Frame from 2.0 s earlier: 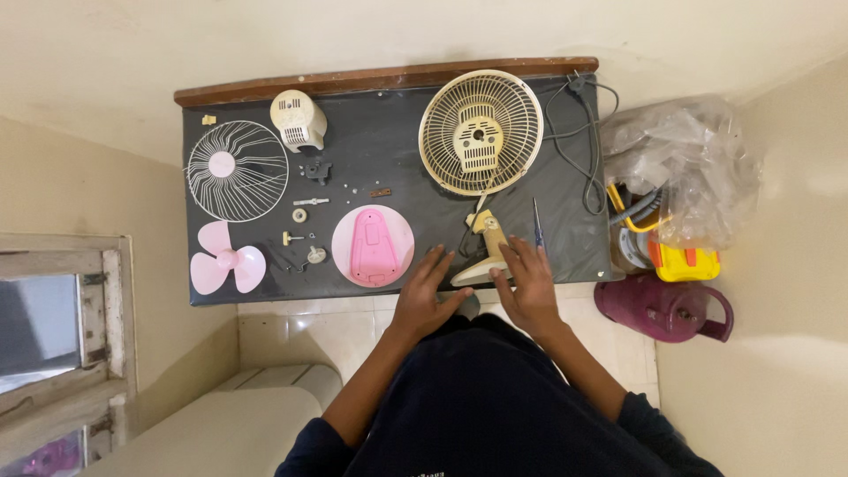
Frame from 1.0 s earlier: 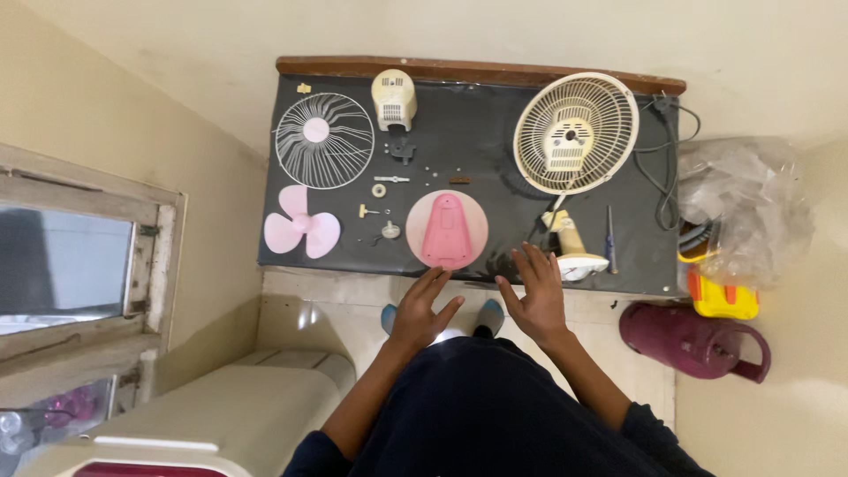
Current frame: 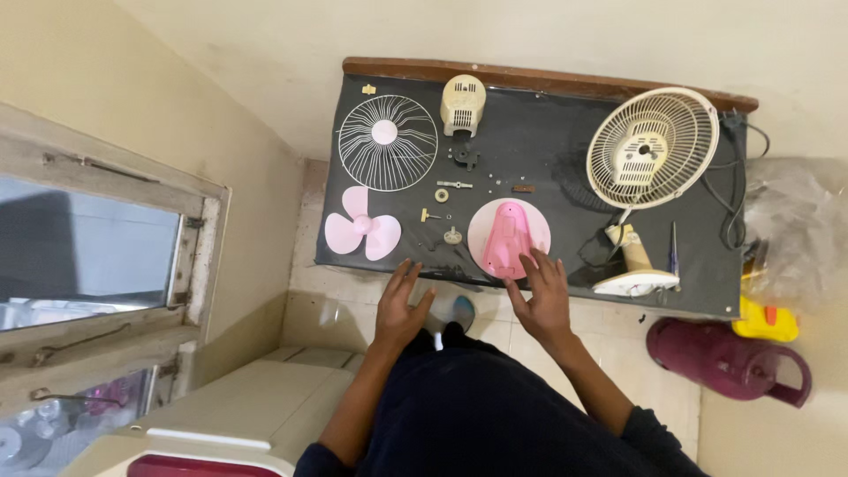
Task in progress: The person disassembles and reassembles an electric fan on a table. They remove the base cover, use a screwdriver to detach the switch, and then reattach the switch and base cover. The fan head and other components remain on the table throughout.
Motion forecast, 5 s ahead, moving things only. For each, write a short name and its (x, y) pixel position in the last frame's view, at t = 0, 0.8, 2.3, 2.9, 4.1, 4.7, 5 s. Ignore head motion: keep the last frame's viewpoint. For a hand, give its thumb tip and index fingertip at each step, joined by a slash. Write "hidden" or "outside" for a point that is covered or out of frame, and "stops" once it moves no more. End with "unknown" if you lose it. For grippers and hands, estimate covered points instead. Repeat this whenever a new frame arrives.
left hand: (432, 291)/(418, 264) (390, 283)/(374, 256) (367, 269)/(340, 234) (377, 286)/(343, 250) (448, 286)/(427, 243) (537, 294)/(519, 247) (602, 297)/(578, 252)
right hand: (509, 284)/(523, 258) (472, 269)/(486, 247) (457, 256)/(471, 235) (472, 273)/(486, 253) (549, 294)/(571, 275) (637, 286)/(660, 266) (682, 292)/(701, 270)

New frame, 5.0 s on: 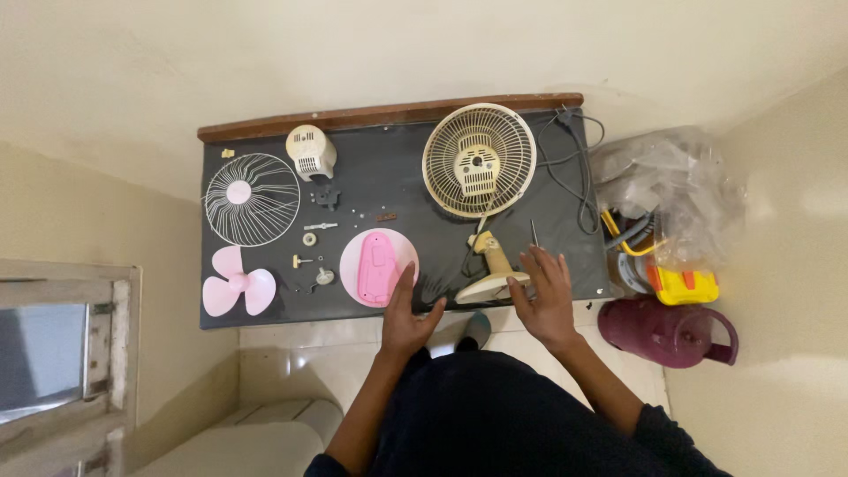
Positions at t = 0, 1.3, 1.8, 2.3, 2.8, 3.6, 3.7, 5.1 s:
cream fan head with rear grille and motor: (478, 160) (478, 160) (490, 161) (489, 156) (491, 152) stops
left hand: (442, 301)/(411, 263) (484, 235)/(448, 202) (451, 181)/(427, 157) (438, 166)/(440, 162) (437, 160)/(442, 154) (474, 174)/(460, 159) (491, 172)/(475, 156) (503, 153)/(507, 145)
right hand: (509, 281)/(521, 256) (545, 228)/(565, 200) (534, 174)/(555, 145) (547, 162)/(538, 159) (545, 157)/(541, 147) (545, 160)/(542, 146) (553, 158)/(543, 149) (538, 155)/(536, 145)

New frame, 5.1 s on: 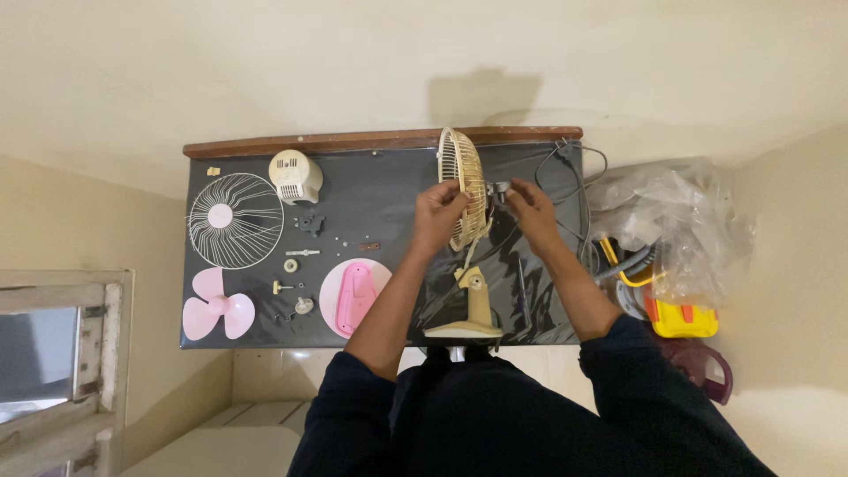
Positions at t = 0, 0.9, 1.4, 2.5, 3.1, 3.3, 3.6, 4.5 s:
cream fan head with rear grille and motor: (466, 189) (450, 193) stops
cream fan stand with base: (474, 309) (474, 309) (474, 309) (468, 304) (476, 300) (470, 299) (460, 297) (457, 293)
left hand: (468, 194)/(473, 185) (406, 201)/(413, 189) (403, 202)/(398, 194) (468, 336)/(461, 307) (460, 326)/(462, 307) (451, 323)/(450, 305) (444, 320)/(441, 305) (440, 312)/(438, 299)
right hand: (510, 193)/(511, 180) (475, 199)/(480, 180) (486, 210)/(494, 194) (503, 274)/(510, 256) (499, 281)/(501, 270) (497, 283)/(495, 275) (480, 307)/(475, 288) (468, 305)/(465, 291)

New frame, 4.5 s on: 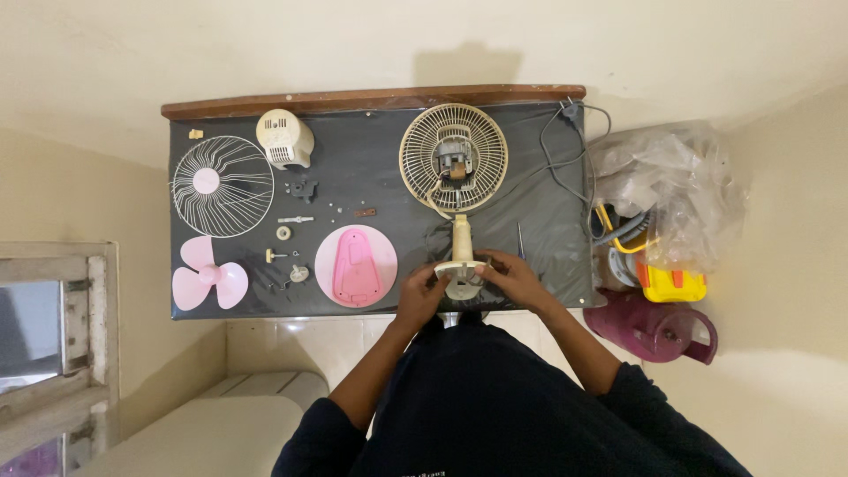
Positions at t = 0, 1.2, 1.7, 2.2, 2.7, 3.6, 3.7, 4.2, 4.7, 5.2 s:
left hand: (449, 277)/(446, 263) (448, 273)/(447, 268) (452, 276)/(446, 258) (455, 285)/(453, 268) (447, 285)/(446, 268) (429, 250)/(434, 240) stops
right hand: (478, 269)/(473, 255) (459, 217)/(456, 224) (489, 222)/(482, 223) (501, 271)/(492, 257) (492, 270)/(486, 256) (481, 240)/(483, 232) (477, 247)/(483, 231) (471, 256)/(482, 247) (478, 241)/(482, 240) (470, 239)/(471, 233)

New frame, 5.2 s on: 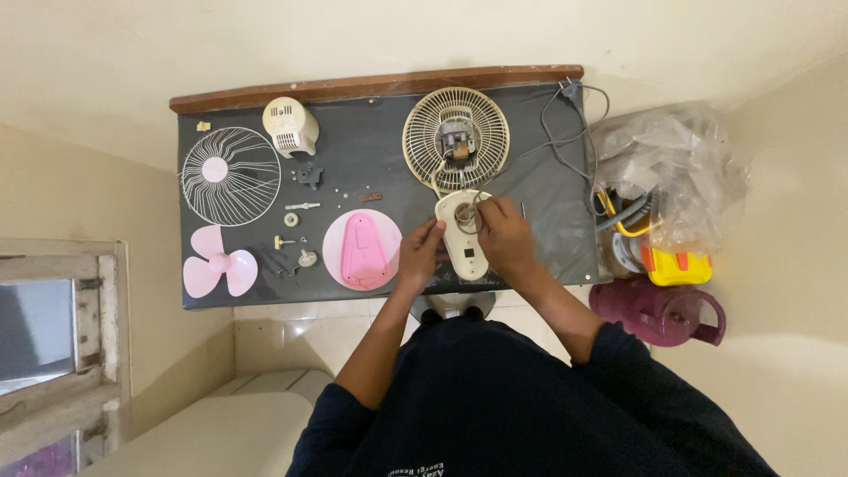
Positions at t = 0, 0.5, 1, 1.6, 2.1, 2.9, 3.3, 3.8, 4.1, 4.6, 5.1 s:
right hand: (479, 213)/(480, 207) (484, 224)/(481, 215) (480, 209)/(481, 202) (474, 214)/(472, 211) (467, 228)/(460, 207) (463, 215)/(463, 212) (464, 208)/(468, 207) (460, 220)/(466, 213) (461, 212)/(477, 201) (457, 210)/(481, 160) (458, 213)/(468, 188)

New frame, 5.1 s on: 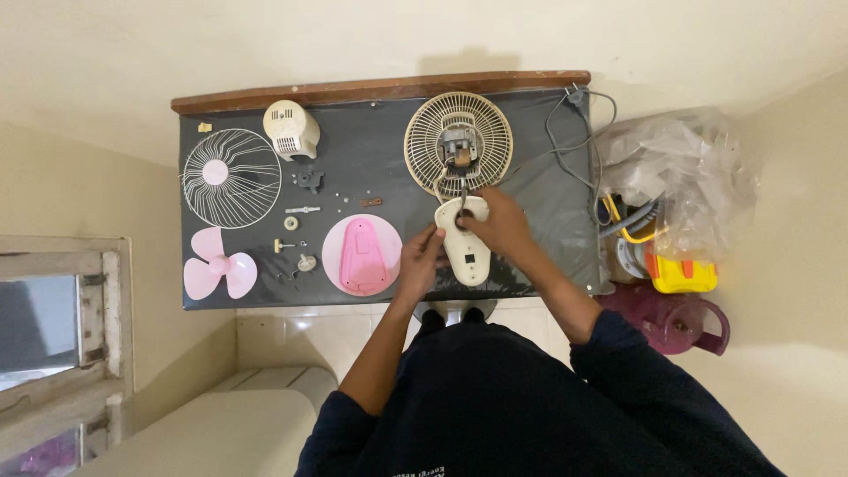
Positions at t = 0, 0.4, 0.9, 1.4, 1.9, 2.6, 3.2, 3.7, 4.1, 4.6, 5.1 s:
cream fan stand with base: (465, 240) (464, 239) (465, 241) (467, 238) (470, 239) (471, 257) (471, 251) (476, 251) stops
left hand: (440, 232)/(446, 221) (440, 230)/(445, 220) (440, 232)/(446, 222) (440, 229)/(449, 220) (446, 231)/(451, 222) (448, 263)/(456, 256) (452, 264)/(458, 246) (457, 266)/(459, 246) (459, 266)/(457, 250) (467, 272)/(461, 252) (465, 271)/(460, 253)
right hand: (461, 222)/(472, 196) (457, 219)/(475, 197) (460, 213)/(461, 188) (468, 209)/(475, 179) (481, 223)/(483, 208) (491, 253)/(482, 240) (490, 254)/(482, 236) (495, 259)/(489, 237) (506, 266)/(497, 244) stops

